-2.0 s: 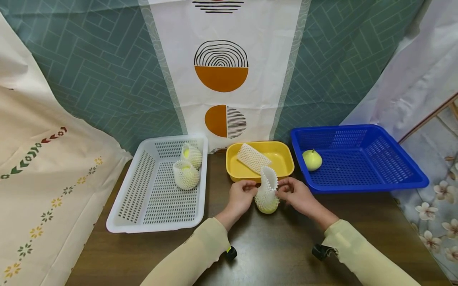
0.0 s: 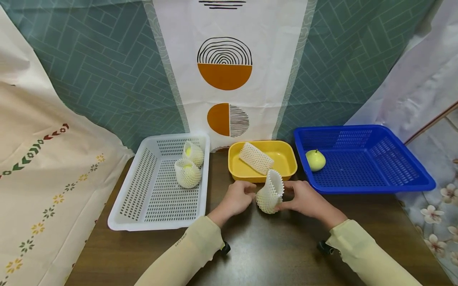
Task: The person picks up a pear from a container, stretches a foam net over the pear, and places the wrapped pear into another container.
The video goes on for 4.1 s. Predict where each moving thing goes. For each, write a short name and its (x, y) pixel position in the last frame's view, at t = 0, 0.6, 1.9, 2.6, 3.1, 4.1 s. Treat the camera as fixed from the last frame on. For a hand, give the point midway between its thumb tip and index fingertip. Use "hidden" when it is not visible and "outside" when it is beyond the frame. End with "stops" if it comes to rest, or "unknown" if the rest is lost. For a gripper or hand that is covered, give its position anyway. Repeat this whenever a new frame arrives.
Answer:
left hand: (255, 192) (257, 196) (264, 201) (264, 205) (256, 197) (256, 199)

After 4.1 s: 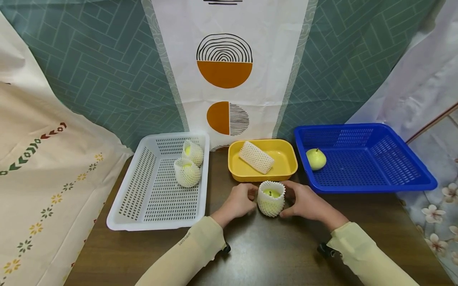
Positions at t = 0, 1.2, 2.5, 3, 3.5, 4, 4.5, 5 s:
yellow-green pear: (270, 201) (266, 170) (265, 168) (258, 161) (258, 158) (258, 156) (260, 154) (261, 153)
white foam net sleeve: (270, 200) (269, 162) (265, 164) (258, 155) (258, 151) (258, 151) (261, 148) (261, 148)
left hand: (256, 199) (257, 173) (251, 173) (253, 160) (249, 157) stops
right hand: (275, 200) (266, 166) (265, 168) (265, 157) (262, 163) stops

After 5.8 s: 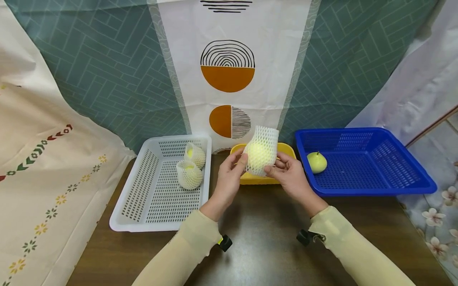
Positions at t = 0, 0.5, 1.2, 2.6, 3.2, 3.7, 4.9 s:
yellow-green pear: (260, 154) (256, 156) (258, 158) (248, 159) (236, 154) (214, 144) (170, 137)
white foam net sleeve: (261, 150) (257, 152) (258, 152) (246, 155) (233, 150) (210, 140) (166, 132)
left hand: (246, 153) (246, 154) (252, 155) (250, 160) (235, 155) (214, 143) (167, 135)
right hand: (264, 159) (267, 156) (267, 154) (253, 160) (244, 156) (230, 174) (201, 190)

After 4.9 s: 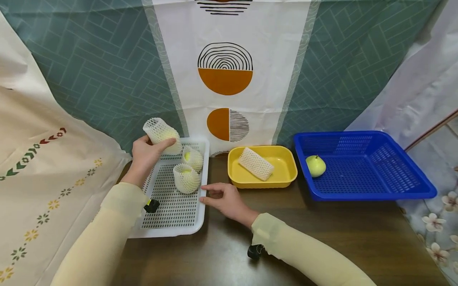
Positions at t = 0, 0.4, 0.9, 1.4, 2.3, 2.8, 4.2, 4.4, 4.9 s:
yellow-green pear: (167, 140) (162, 146) (166, 156) (168, 160) stops
white foam net sleeve: (162, 135) (159, 141) (165, 152) (167, 156) (168, 157) (167, 157) (163, 162) stops
left hand: (164, 138) (158, 144) (163, 154) (167, 159) (167, 159) (160, 159) (179, 129) (196, 137) (232, 165)
right hand: (198, 194) (199, 193) (199, 194) (199, 194) (199, 194) (199, 194) (225, 172) (233, 169) (245, 176)

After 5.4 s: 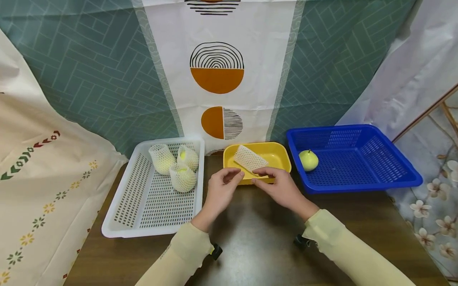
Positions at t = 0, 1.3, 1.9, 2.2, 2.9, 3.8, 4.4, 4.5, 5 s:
yellow-green pear: (308, 160) (308, 160) (306, 159) (305, 159) (307, 160) (311, 141) (295, 142) (293, 143) (277, 160)
left hand: (241, 171) (300, 173) (305, 176) (305, 176) (305, 177) (305, 177) (284, 164) (276, 161) (261, 160)
right hand: (251, 176) (309, 150) (304, 156) (304, 158) (306, 162) (311, 140) (293, 142) (291, 143) (275, 160)

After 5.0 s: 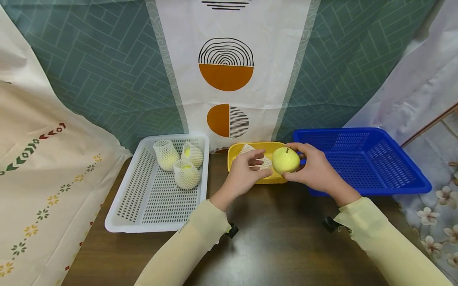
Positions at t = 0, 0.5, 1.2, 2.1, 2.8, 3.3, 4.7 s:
yellow-green pear: (286, 160) (271, 177) (265, 193) (268, 200) stops
left hand: (268, 160) (268, 178) (261, 196) (263, 202) (264, 202) (263, 202) (239, 171)
right hand: (282, 161) (266, 180) (262, 196) (266, 201) (266, 201) (266, 202) (276, 168)

